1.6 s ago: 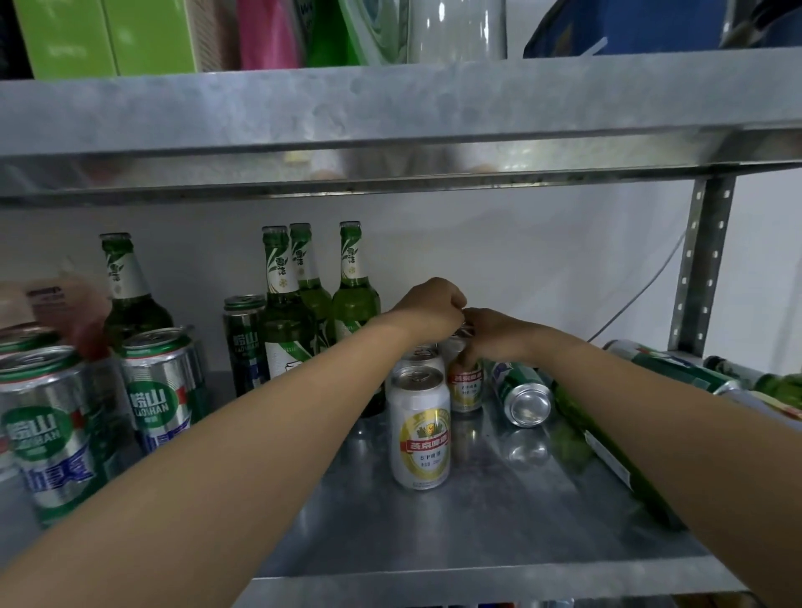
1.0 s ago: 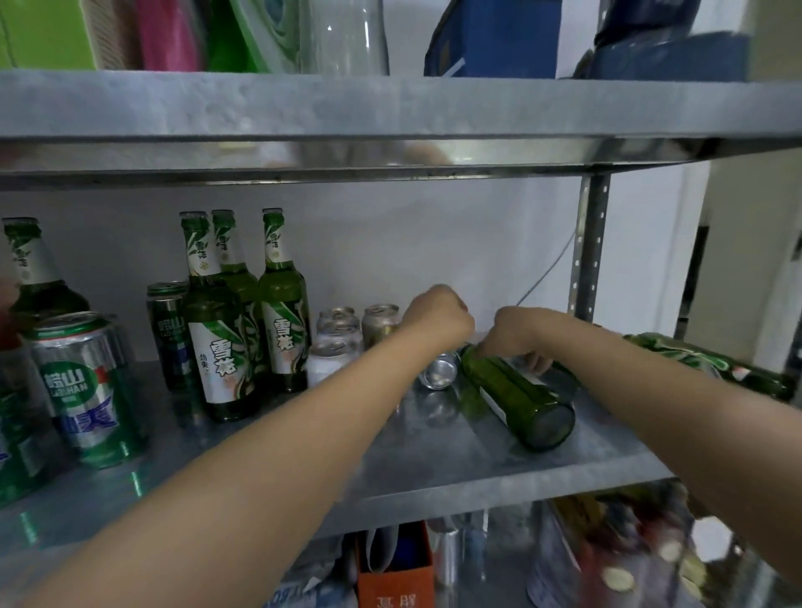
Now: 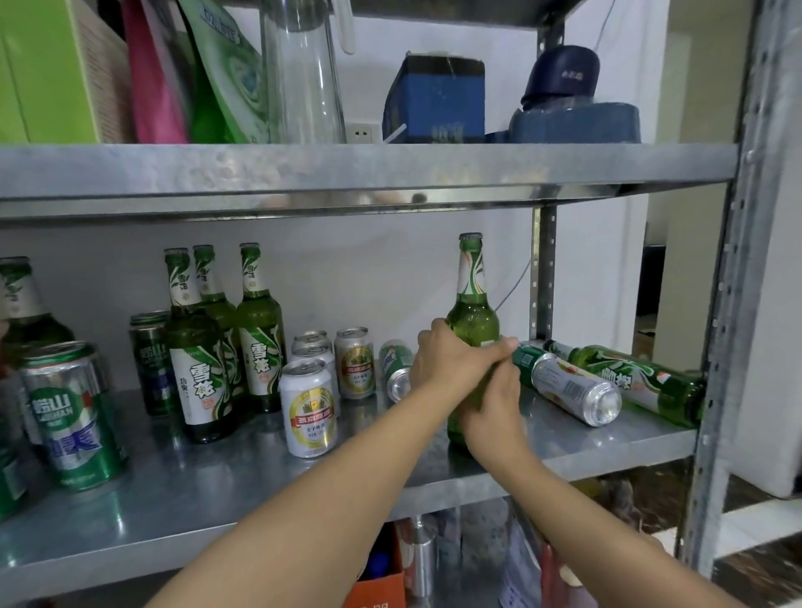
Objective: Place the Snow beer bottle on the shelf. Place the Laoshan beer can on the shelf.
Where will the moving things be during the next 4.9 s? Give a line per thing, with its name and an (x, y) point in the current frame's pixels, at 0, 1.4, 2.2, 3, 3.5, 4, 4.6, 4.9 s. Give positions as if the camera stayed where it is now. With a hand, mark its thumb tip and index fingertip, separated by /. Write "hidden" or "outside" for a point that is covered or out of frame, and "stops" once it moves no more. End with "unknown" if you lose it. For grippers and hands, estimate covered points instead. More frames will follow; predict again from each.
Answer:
green Snow beer bottle: (472, 351) (336, 371) (229, 380) (247, 357) (253, 350) stops
left hand: (524, 336)/(464, 334) (364, 452)/(326, 410) (256, 431)/(230, 398) (257, 429)/(232, 427) (261, 418)/(232, 419) (252, 416)/(232, 423) (223, 398)/(227, 392) (402, 395)/(413, 382)
right hand: (453, 387)/(479, 351) (365, 425)/(343, 368) (180, 297)/(213, 295) (214, 313)/(252, 292) (223, 320)/(261, 299) (228, 327)/(265, 309) (284, 279)/(313, 278) (392, 327)/(399, 339)

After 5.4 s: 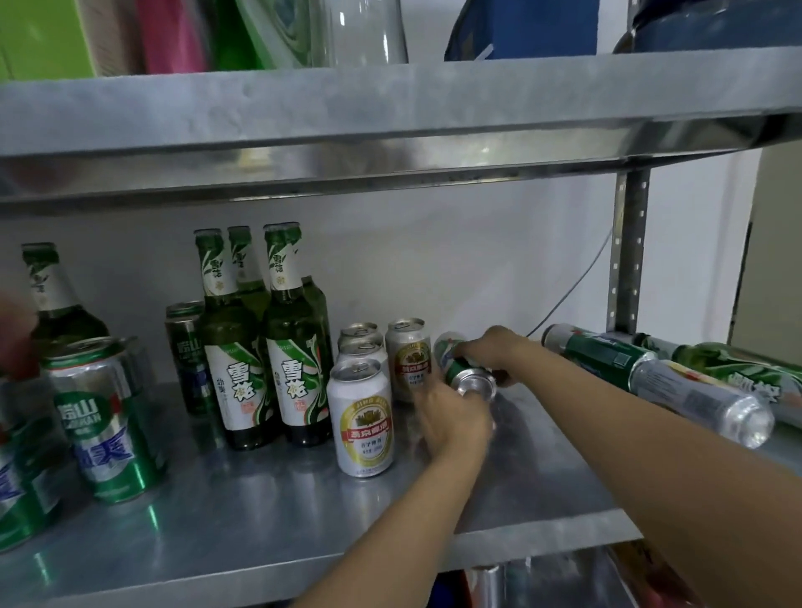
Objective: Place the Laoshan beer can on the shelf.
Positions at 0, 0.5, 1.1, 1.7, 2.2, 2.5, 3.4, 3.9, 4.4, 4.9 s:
green and silver Laoshan beer can: (464, 367) (469, 362) (531, 346) (511, 334) stops
white Yanjing beer can: (702, 401) (702, 401) (702, 401) (702, 401) (702, 401) (714, 410) (467, 375) (464, 384) (452, 384) (444, 384)
left hand: (466, 385)/(449, 369) (475, 383)/(472, 374) (515, 409)/(490, 372) (501, 390)/(510, 357) (605, 379)/(607, 363) (644, 408)/(671, 412) (505, 409)/(472, 369) (472, 410)/(447, 374) (459, 411)/(432, 385) (448, 433)/(434, 392)
right hand: (450, 352)/(474, 361) (446, 362)/(467, 359) (505, 375)/(529, 342) (492, 361)/(515, 332) (609, 338)/(632, 322) (667, 402)/(694, 384) (469, 382)/(468, 353) (447, 403)/(468, 363) (448, 412)/(462, 378) (435, 418)/(448, 397)

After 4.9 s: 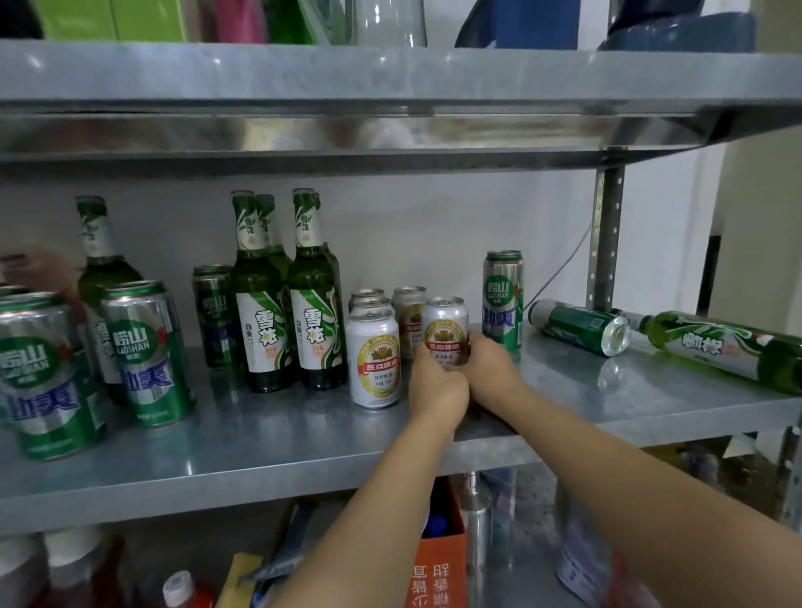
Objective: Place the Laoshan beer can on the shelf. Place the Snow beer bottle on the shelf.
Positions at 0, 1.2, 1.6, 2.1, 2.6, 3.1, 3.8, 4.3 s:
green Snow beer bottle: (717, 346) (717, 346) (717, 346) (705, 339) (698, 335) (636, 299) (512, 306) (244, 296)
white Yanjing beer can: (445, 336) (417, 331) stops
left hand: (448, 374)/(436, 344) (451, 376)/(440, 343) (606, 365)/(595, 322) (660, 388)/(655, 347) (681, 370)/(662, 347) (665, 296)/(639, 297) (564, 332)/(502, 290) (263, 328)/(234, 286)
right hand: (436, 365)/(447, 350) (439, 351)/(449, 352) (645, 295)/(645, 287) (712, 341)/(730, 337) (692, 347)/(719, 331) (635, 312)/(645, 292) (493, 367)/(501, 318) (208, 405)/(258, 338)

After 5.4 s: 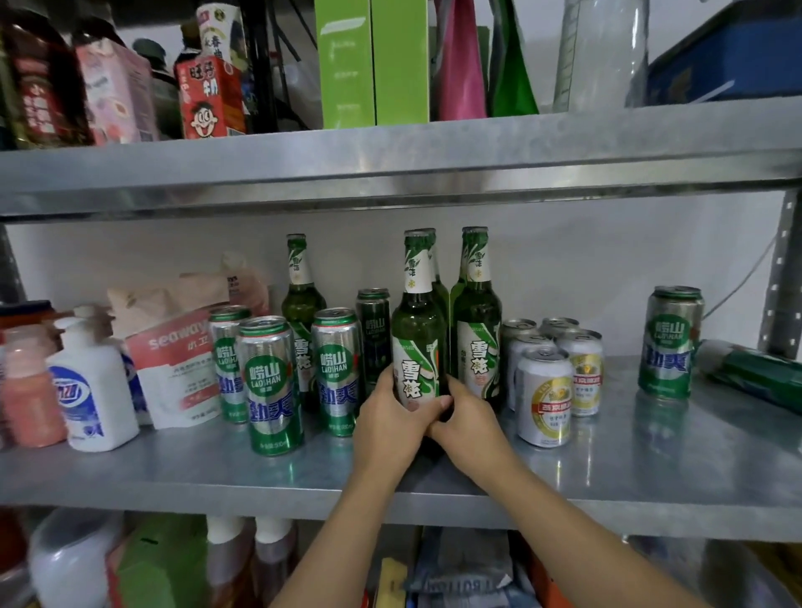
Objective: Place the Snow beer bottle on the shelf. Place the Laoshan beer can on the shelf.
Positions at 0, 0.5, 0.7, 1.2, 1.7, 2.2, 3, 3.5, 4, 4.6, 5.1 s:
green and silver Laoshan beer can: (271, 385) (271, 385) (271, 385) (271, 385) (271, 385) (269, 385) (294, 386) (681, 382) (739, 380) (645, 362) (621, 346)
left hand: (448, 396)/(412, 368) (436, 406)/(409, 378) (435, 408)/(412, 378) (438, 410)/(412, 377) (397, 418)/(378, 386) (280, 416)/(242, 380) (285, 439)/(291, 407) (715, 443)/(672, 400) (750, 424)/(716, 393) (675, 437)/(666, 387) (650, 422)/(627, 368)
right hand: (421, 415)/(422, 381) (414, 425)/(422, 388) (412, 425)/(423, 388) (417, 422)/(425, 389) (449, 432)/(460, 393) (256, 416)/(280, 389) (260, 429)/(297, 385) (665, 435)/(676, 378) (717, 422)/(743, 383) (630, 384)/(644, 357) (618, 374)/(627, 370)

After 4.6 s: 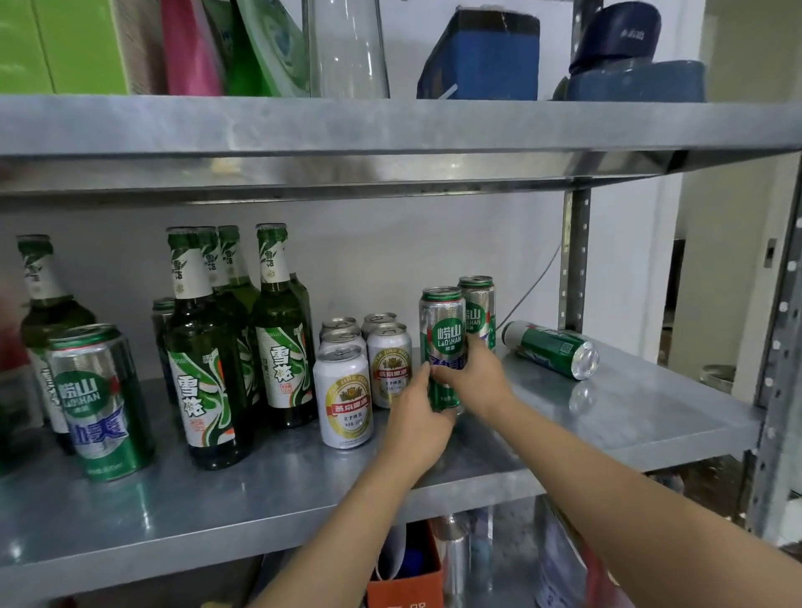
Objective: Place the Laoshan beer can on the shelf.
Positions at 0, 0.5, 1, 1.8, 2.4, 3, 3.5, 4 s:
green and silver Laoshan beer can: (479, 320) (479, 320) (479, 320) (475, 328) (462, 328) stops
green and silver Laoshan beer can: (444, 349) (432, 335) (421, 328) stops
green and silver Laoshan beer can: (550, 349) (550, 349) (550, 349) (550, 349) (550, 349) (550, 349) (543, 345) (496, 346)
left hand: (459, 416)/(454, 371) (445, 405)/(432, 356) (438, 410)/(421, 357) (464, 386)/(463, 368) (458, 388)/(463, 363) (456, 382)/(452, 365) (479, 372)/(475, 367) (539, 331)/(491, 319)
right hand: (430, 372)/(442, 344) (432, 362)/(442, 357) (423, 361)/(434, 348) (462, 359)/(485, 341) (451, 361)/(462, 342) (507, 342)/(509, 312) (533, 353)/(550, 335) (511, 342)/(495, 339)

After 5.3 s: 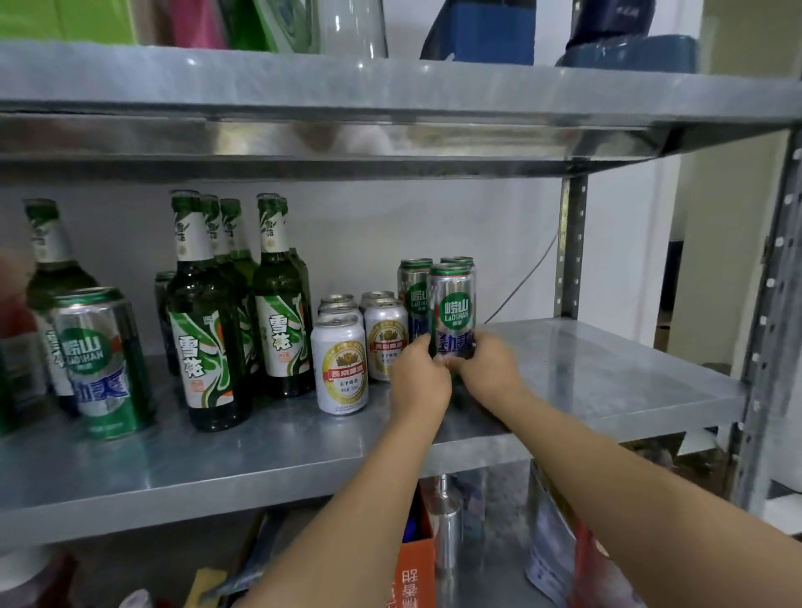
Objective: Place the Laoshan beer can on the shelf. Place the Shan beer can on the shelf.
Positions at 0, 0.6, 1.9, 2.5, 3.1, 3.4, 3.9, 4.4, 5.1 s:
green and silver Laoshan beer can: (452, 321) (440, 321) (433, 318) stops
green and silver Laoshan beer can: (103, 364) (103, 364) (103, 364) (103, 364) (110, 358) (98, 361) (110, 347) (418, 285) (492, 307)
left hand: (439, 353)/(439, 338) (431, 359)/(436, 360) (436, 349)/(435, 328) (74, 383)/(90, 332) (89, 367)/(89, 345) (101, 373)/(90, 348) (116, 355)/(87, 328) (459, 290)/(409, 267) (469, 334)/(465, 324)
right hand: (440, 358)/(448, 348) (439, 355)/(452, 353) (440, 341)/(450, 323) (87, 365)/(130, 338) (80, 378)/(131, 342) (81, 387)/(110, 349) (66, 403)/(107, 340) (410, 325)/(420, 281) (477, 333)/(495, 314)

